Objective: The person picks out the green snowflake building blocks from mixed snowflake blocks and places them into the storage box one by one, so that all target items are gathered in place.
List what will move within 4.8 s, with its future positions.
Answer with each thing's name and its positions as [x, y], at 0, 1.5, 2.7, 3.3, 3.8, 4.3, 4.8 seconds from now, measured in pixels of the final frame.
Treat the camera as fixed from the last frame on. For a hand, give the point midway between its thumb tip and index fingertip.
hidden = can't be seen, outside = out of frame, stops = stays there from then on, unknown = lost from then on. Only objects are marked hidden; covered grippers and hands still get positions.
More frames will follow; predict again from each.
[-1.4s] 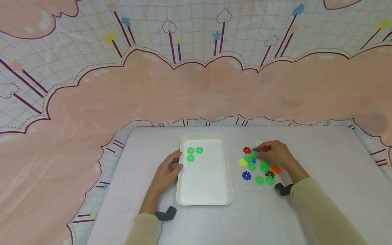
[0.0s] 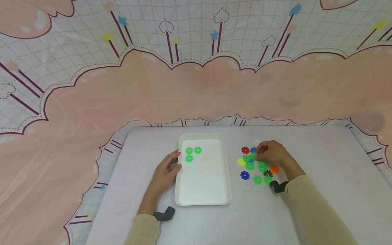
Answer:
green snowflake block: [253, 156] [239, 151] [202, 151] [199, 159] stops
right hand: [251, 156] [233, 150] [197, 152] [196, 157] stops

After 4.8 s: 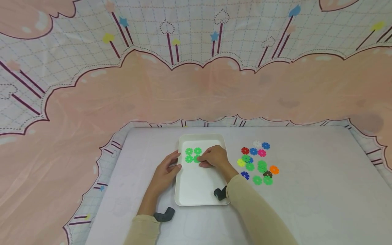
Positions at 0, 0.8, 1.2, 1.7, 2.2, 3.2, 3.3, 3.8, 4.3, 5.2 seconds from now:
right hand: [196, 158] [196, 158] [196, 159] [197, 158] [200, 152] [239, 149] [243, 150] [256, 157] [257, 162] [258, 164]

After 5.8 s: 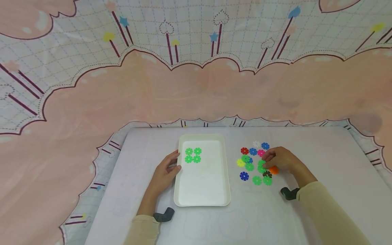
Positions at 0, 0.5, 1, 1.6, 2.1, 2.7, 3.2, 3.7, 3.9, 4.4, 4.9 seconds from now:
green snowflake block: [262, 164] [262, 162] [262, 162] [262, 159] [252, 151] [236, 149] [220, 152] [206, 156] [201, 158] [193, 165] [191, 167]
right hand: [258, 164] [259, 163] [259, 162] [260, 157] [249, 149] [232, 148] [217, 150] [203, 154] [198, 156] [192, 162] [189, 164]

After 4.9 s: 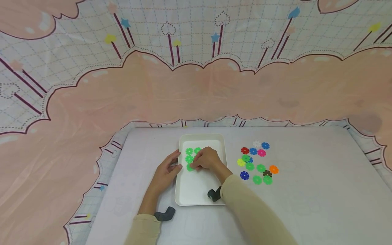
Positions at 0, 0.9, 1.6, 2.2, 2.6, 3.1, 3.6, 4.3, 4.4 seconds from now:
right hand: [189, 164] [189, 165] [189, 165] [189, 165] [189, 164] [193, 159] [202, 150] [231, 145] [233, 146]

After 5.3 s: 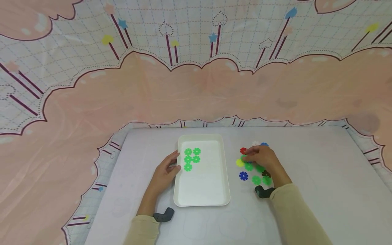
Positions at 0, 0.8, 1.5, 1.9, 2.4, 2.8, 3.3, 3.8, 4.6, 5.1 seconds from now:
green snowflake block: [244, 159] [245, 159] [246, 159] [246, 158] [245, 155] [245, 155] [238, 153] [229, 151] [207, 151] [198, 160]
right hand: [239, 156] [241, 159] [243, 158] [242, 157] [243, 155] [241, 154] [234, 152] [225, 148] [203, 149] [195, 160]

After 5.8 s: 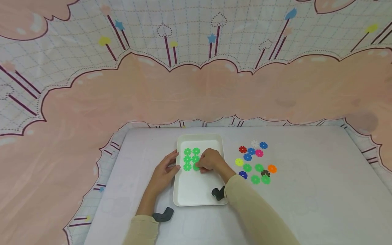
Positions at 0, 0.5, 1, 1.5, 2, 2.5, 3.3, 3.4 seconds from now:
right hand: [194, 166] [194, 166] [195, 166] [195, 167] [195, 166] [195, 163] [211, 148] [215, 147]

